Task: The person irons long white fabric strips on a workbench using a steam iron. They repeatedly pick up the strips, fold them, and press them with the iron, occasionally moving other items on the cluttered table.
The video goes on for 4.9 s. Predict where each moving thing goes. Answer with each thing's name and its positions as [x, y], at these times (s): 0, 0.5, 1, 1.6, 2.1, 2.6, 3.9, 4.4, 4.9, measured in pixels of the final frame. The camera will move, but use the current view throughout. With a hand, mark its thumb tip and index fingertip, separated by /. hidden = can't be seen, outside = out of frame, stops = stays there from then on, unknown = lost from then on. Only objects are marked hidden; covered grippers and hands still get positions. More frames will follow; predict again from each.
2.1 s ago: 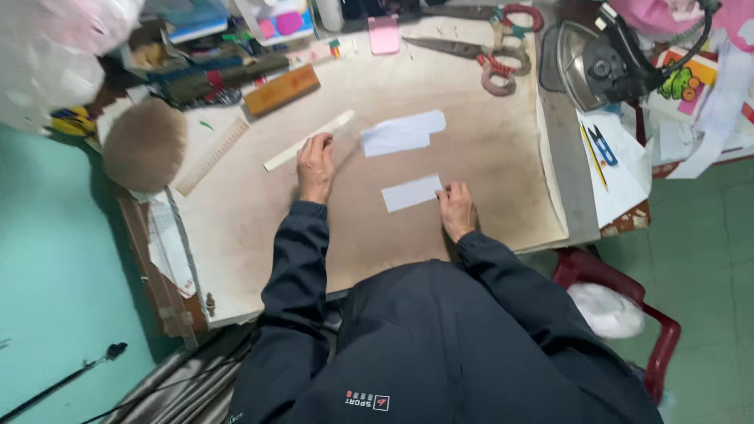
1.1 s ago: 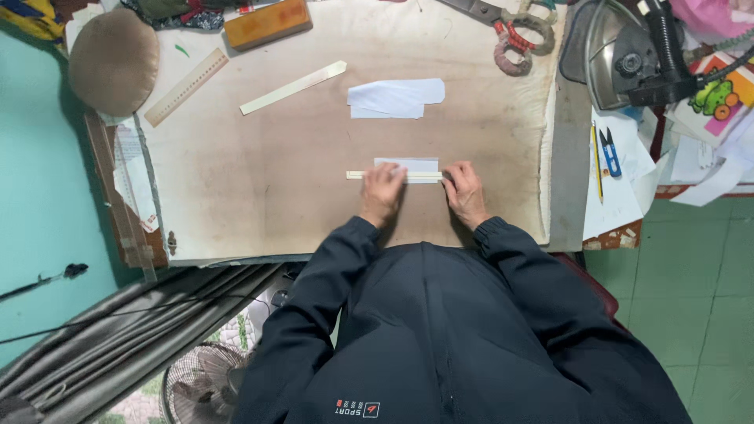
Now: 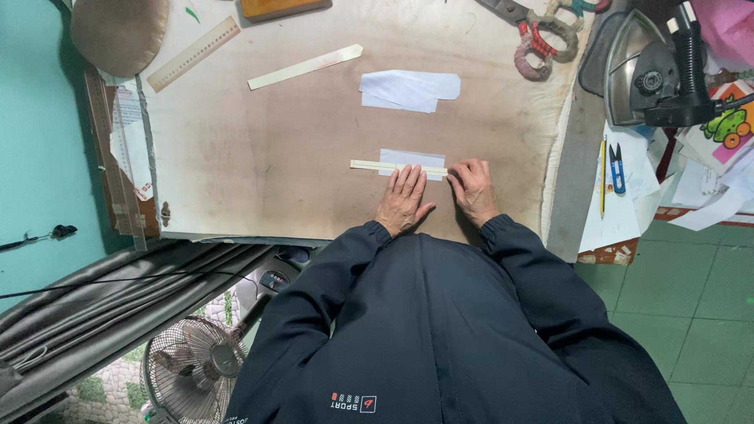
steam iron: [655, 75] [655, 75] [655, 75] [655, 75] [655, 75] [655, 75] [655, 75] [649, 76] [630, 114]
cream square-ended template strip: [406, 168] [402, 170] [400, 172] [399, 173] [398, 172] [399, 168] [405, 159] [414, 156] [386, 172]
left hand: [445, 205]/[434, 170] [444, 205]/[433, 172] [444, 205]/[434, 172] [438, 190]/[433, 174] [434, 180]/[427, 177] [435, 175]/[426, 173] [428, 173]/[435, 175] [418, 176]/[433, 174] [420, 176]/[432, 173]
right hand: [446, 176]/[448, 172] [445, 178]/[448, 173] [446, 177]/[449, 174] [434, 188]/[435, 183] [432, 185]/[438, 180] [437, 177]/[442, 176] [445, 163]/[450, 163] [672, 32]/[713, 55] [624, 106]/[646, 113]

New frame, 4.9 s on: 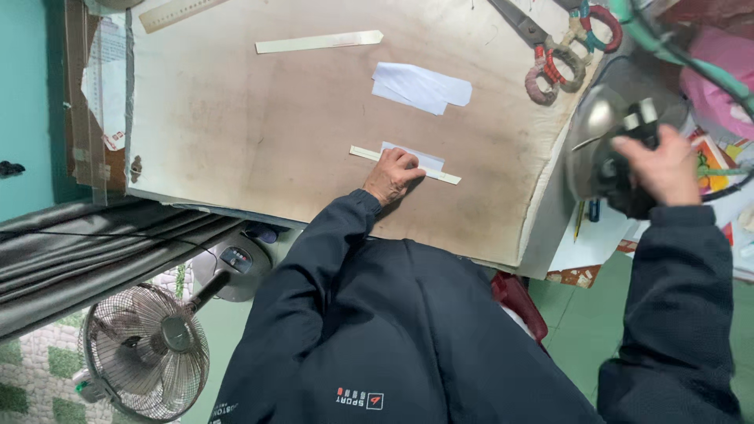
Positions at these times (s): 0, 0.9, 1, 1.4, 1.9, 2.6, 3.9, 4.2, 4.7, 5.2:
steam iron: [619, 151] [465, 201] [464, 200] [463, 199] [442, 192] [440, 190] [449, 190] [432, 182] [434, 184] [412, 171]
cream square-ended template strip: [405, 165] [390, 157] stops
left hand: [417, 175]/[430, 174] [424, 170]/[432, 174] [425, 167]/[432, 165] [398, 160]/[386, 158] [390, 159]/[386, 155] [386, 158]/[384, 156] [397, 162]/[394, 156] [387, 154]/[384, 152] stops
right hand: [616, 143]/[633, 153] [467, 223]/[473, 205] [467, 223]/[473, 205] [465, 222]/[471, 205] [445, 211]/[449, 196] [444, 208]/[452, 195] [453, 210]/[459, 196] [434, 204]/[443, 190] [440, 205]/[447, 191] [404, 192]/[425, 181]

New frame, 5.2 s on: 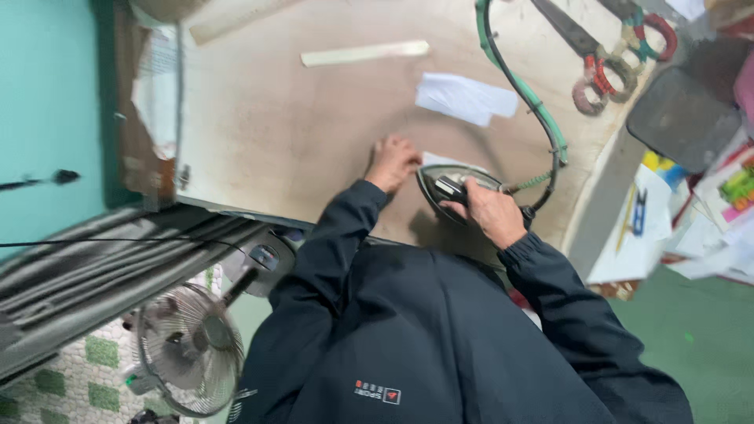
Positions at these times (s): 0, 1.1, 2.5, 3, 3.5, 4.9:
steam iron: [462, 193] [474, 203] [694, 137] [688, 140] stops
white fabric strip: [438, 160] [438, 160] [438, 160] [438, 160] [454, 178] [452, 171]
short translucent brown ruler: [238, 16] [393, 161] [433, 225] [308, 174] [295, 176] [295, 176]
left hand: [425, 170]/[426, 168] [403, 156]/[411, 153] [446, 229]/[464, 225] [325, 173]/[323, 160] [453, 194]/[449, 195] [433, 171]/[415, 166]
right hand: [450, 211]/[470, 200] [466, 220]/[481, 207] [705, 90]/[727, 103] [473, 193]/[472, 184] [465, 193]/[462, 180] [463, 178]/[471, 175]

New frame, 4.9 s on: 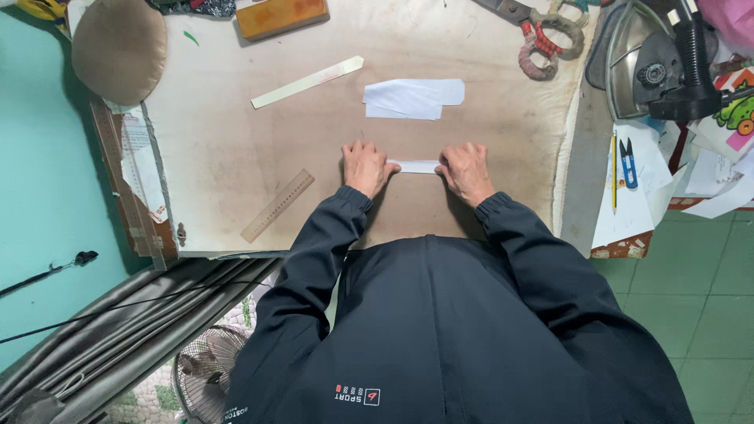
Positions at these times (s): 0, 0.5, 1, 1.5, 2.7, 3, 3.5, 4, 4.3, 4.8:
steam iron: [657, 68] [657, 68] [657, 68] [657, 68] [503, 143] [477, 164] [448, 163] [424, 162] [419, 166] [401, 169]
white fabric strip: [415, 166] [417, 169] [418, 171] [428, 170] [439, 169] [421, 167] stops
cream square-ended template strip: hidden hidden [405, 169] [379, 169] [416, 161] [390, 154] stops
left hand: [402, 169]/[384, 169] [403, 166]/[407, 157] [411, 174]/[405, 176] [438, 172]/[411, 176] [438, 170]/[409, 166] [438, 167]/[407, 164] [403, 183]/[401, 167] [392, 191]/[395, 174] [361, 182]/[363, 168] [302, 179]/[296, 165]
right hand: [433, 169]/[440, 163] [432, 172]/[435, 163] [437, 182]/[432, 176] [446, 189]/[434, 178] [502, 139]/[516, 119] [481, 173]/[484, 152] [451, 177]/[455, 157] [427, 174]/[431, 156] [420, 177]/[423, 159] [397, 184]/[409, 165]

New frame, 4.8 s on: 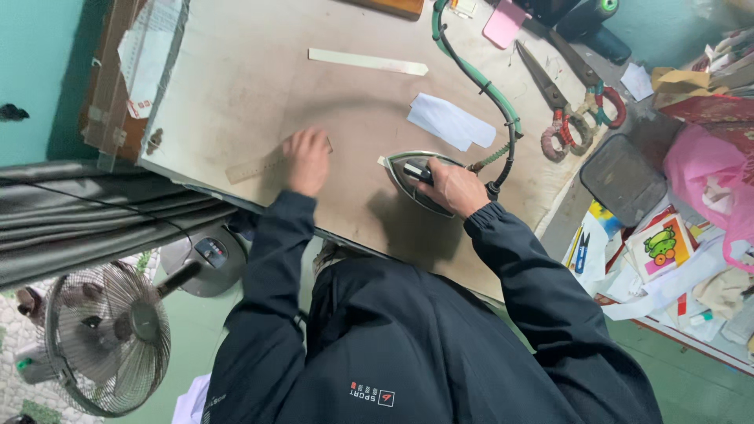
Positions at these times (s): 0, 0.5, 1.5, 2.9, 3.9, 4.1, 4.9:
steam iron: [429, 180] [441, 195] [502, 247] [653, 195] stops
white fabric strip: [433, 188] [433, 188] [433, 188] [433, 188] [368, 147] [287, 89] [240, 84]
cream square-ended template strip: [383, 161] [383, 161] [383, 161] [401, 174] [422, 167] [439, 176] [391, 203]
short translucent brown ruler: [276, 160] [313, 154] [421, 180] [308, 121] [278, 117] stops
left hand: [326, 149]/[327, 133] [325, 145]/[320, 145] [446, 201]/[452, 194] [325, 139]/[332, 118] [362, 155]/[368, 152] [277, 99]/[281, 94] [435, 106]/[422, 100]
right hand: [418, 192]/[434, 180] [437, 210]/[446, 196] [496, 263]/[508, 252] [458, 212]/[466, 200] [464, 198]/[463, 194] [463, 207]/[463, 206] [428, 234]/[428, 230]

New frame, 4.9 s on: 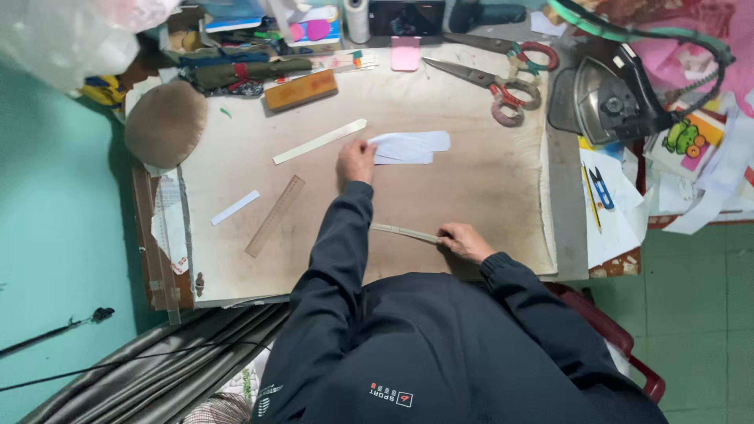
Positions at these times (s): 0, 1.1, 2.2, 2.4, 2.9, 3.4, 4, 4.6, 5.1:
cream square-ended template strip: [410, 233] [523, 193] [463, 182] [472, 182] [500, 165] [417, 191] [396, 203] stops
white fabric strip: [401, 147] [426, 207] [420, 214] [415, 218] [469, 211] [408, 204] [409, 196] stops
left hand: [379, 142]/[368, 144] [406, 197]/[410, 186] [418, 211]/[419, 199] [450, 214]/[450, 207] [458, 206]/[450, 196] [385, 203]/[376, 202] [425, 226]/[431, 214] [431, 223]/[432, 203] [430, 224]/[431, 204]
right hand: [437, 245]/[436, 242] [562, 235]/[559, 231] [494, 206]/[494, 204] [503, 212]/[503, 211] [534, 206]/[532, 201] [464, 208]/[460, 207] [435, 207]/[437, 207] stops

